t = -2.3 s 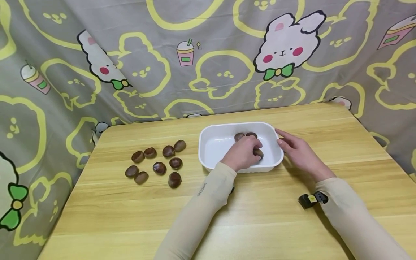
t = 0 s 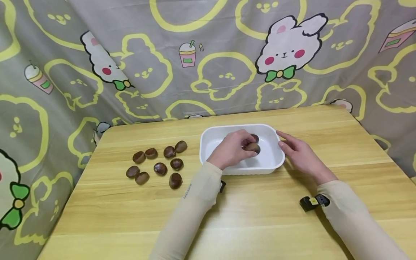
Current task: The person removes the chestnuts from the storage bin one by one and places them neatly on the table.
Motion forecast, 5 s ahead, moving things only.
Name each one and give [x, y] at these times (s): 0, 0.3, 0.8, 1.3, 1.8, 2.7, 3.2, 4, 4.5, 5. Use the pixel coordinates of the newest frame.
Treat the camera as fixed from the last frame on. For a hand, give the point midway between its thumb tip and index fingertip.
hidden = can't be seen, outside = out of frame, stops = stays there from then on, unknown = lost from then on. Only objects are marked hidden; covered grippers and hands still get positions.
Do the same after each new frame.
brown chestnut: [253, 147] [247, 147] [228, 149] [215, 150] [204, 155] [169, 167] [153, 176] [154, 191] stops
left hand: [257, 150] [248, 149] [232, 151] [218, 152] [207, 157] [169, 169] [154, 178] [154, 193] [157, 191] [155, 189]

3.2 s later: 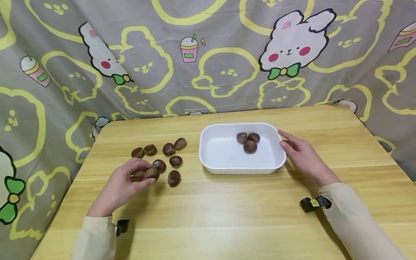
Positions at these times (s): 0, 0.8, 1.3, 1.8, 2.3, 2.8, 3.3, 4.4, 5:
brown chestnut: [151, 173] [152, 189] stops
left hand: [153, 175] [152, 190] [155, 189] [153, 186] [153, 177] [177, 157] [212, 147] [249, 146] [254, 147]

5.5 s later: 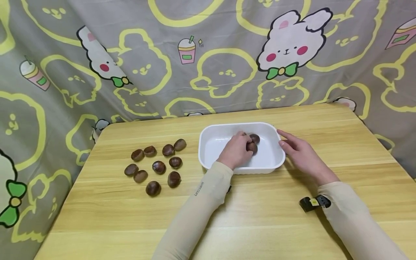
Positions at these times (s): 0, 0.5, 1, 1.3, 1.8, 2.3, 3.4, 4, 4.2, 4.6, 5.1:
reddish-brown chestnut: [252, 148] [252, 149] [252, 150] [249, 147] [244, 146] [226, 140] [187, 143] [162, 152] [154, 155] [143, 165] [130, 182]
left hand: [251, 149] [251, 152] [253, 151] [252, 147] [246, 144] [227, 139] [187, 143] [161, 152] [153, 155] [141, 165] [129, 182]

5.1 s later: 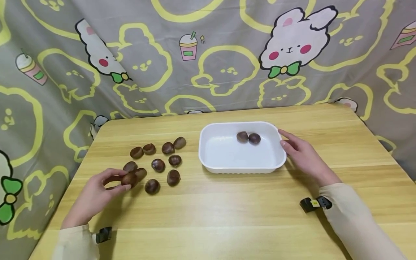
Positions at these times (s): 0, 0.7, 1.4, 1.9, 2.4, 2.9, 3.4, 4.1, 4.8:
reddish-brown chestnut: [129, 180] [130, 189] stops
left hand: [128, 180] [128, 189] [129, 182] [152, 153] [190, 128] [224, 118] [242, 125] [247, 135] [243, 142]

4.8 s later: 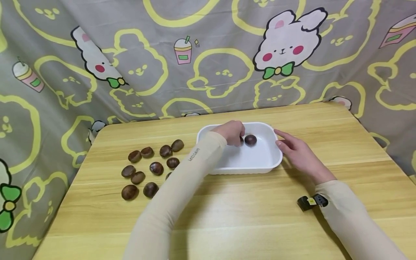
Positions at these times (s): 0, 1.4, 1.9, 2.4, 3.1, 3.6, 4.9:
grayish-brown chestnut: [240, 140] [234, 133] [212, 134] [185, 151] [159, 170] [137, 180] [116, 192]
left hand: [239, 143] [234, 135] [213, 138] [187, 154] [161, 173] [137, 182] [116, 195]

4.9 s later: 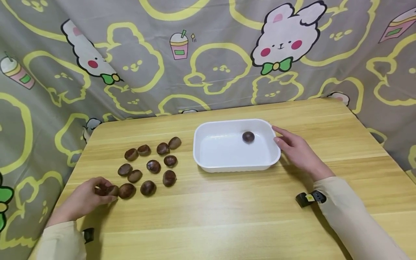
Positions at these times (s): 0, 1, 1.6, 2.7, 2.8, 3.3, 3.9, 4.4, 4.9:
left hand: [112, 194] [111, 184] [128, 157] [214, 124] [220, 124] [237, 126] [247, 133] [250, 137] [250, 138]

